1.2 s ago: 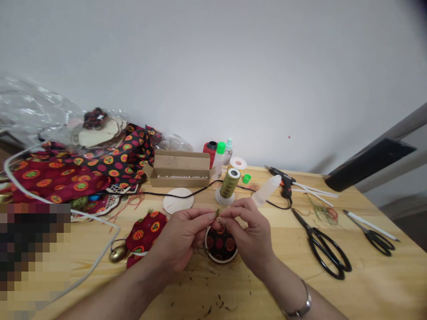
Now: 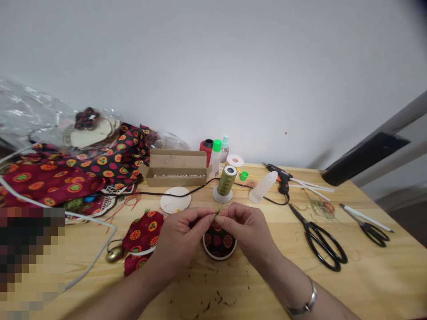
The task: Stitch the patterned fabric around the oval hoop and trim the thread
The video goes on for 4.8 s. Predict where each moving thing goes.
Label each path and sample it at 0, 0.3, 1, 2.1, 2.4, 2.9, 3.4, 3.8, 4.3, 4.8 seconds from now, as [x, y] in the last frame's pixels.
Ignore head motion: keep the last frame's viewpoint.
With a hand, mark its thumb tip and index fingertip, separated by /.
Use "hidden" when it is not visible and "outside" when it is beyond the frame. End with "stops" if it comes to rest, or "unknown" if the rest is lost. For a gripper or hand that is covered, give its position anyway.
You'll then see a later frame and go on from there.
left hand: [216, 219]/[220, 215] [216, 213]/[218, 218] [213, 212]/[210, 222] [216, 215]/[219, 222] [216, 215]/[221, 220] [216, 214]/[220, 222] stops
right hand: [216, 218]/[219, 222] [217, 215]/[216, 219] [223, 213]/[217, 216] [223, 216]/[220, 225] [224, 215]/[220, 223] [224, 215]/[219, 222] [223, 212]/[219, 213] [223, 213]/[218, 215] [224, 214]/[221, 215] [223, 214]/[217, 216]

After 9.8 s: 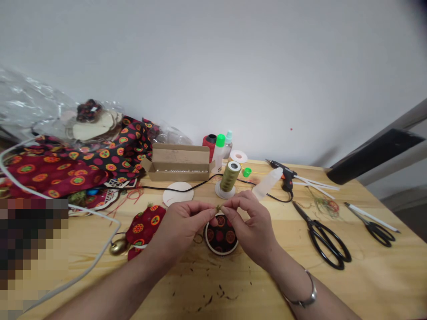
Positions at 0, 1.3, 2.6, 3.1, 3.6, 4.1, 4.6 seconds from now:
left hand: [218, 210]/[218, 222] [220, 209]/[220, 220] [218, 208]/[218, 216] [217, 207]/[216, 214] [219, 207]/[219, 213] [220, 209]/[221, 213] [220, 210]/[219, 217]
right hand: [227, 206]/[224, 211] [227, 209]/[224, 211] [227, 210]/[223, 219] [227, 206]/[225, 209] [227, 207]/[224, 207] [226, 208]/[224, 211] [228, 210]/[225, 219]

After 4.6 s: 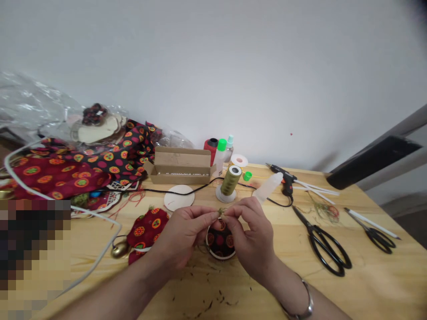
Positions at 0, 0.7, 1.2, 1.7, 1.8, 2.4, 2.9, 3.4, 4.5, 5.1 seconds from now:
right hand: [229, 214]/[226, 223] [231, 210]/[226, 215] [228, 213]/[222, 217] [230, 213]/[223, 216] [230, 213]/[223, 217] [230, 213]/[225, 221] [228, 211]/[223, 213] [228, 212]/[223, 216] [230, 217]/[223, 225] [231, 218]/[224, 226]

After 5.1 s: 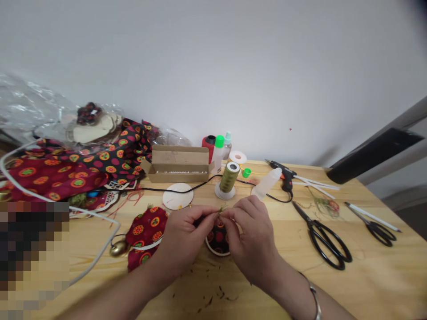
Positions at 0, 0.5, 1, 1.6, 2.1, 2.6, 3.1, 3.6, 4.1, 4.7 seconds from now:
left hand: [217, 214]/[223, 213] [217, 215]/[224, 213] [217, 217]/[225, 214] [216, 216]/[224, 213] [216, 215]/[224, 215] [217, 211]/[219, 220] [220, 215]/[222, 223] stops
right hand: [229, 215]/[223, 223] [230, 214]/[223, 222] [229, 213]/[225, 222] [226, 212]/[224, 219] [225, 210]/[224, 216] [229, 205]/[229, 209] [226, 208]/[225, 209] [222, 211]/[223, 212] stops

